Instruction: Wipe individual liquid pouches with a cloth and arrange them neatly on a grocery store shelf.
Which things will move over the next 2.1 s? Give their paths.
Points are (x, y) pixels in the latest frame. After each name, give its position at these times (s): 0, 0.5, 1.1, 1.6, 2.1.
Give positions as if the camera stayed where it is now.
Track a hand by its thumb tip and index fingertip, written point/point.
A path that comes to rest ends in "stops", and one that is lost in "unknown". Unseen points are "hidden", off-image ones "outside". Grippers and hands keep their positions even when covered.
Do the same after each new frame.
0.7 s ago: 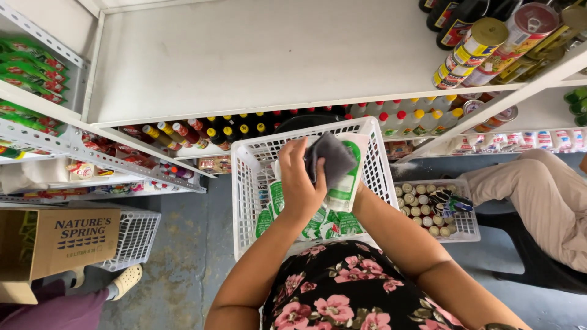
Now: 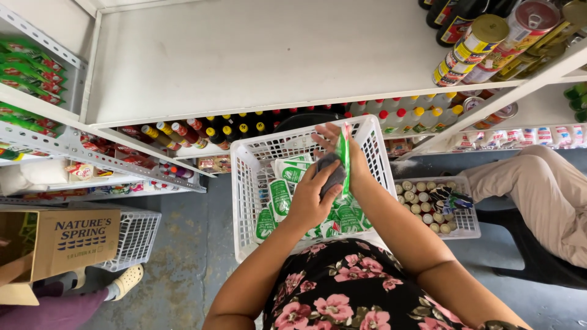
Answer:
gray cloth: (331, 171) (303, 136) (321, 149) (350, 94) outside
green and white vinegar pouch: (344, 163) (323, 150) (344, 143) (374, 79) outside
left hand: (342, 187)/(338, 162) (319, 148)/(303, 125) (332, 161)/(325, 137) (372, 110)/(365, 81) outside
right hand: (350, 126)/(327, 124) (342, 125)/(327, 134) (361, 114)/(344, 122) (371, 110)/(369, 88) outside

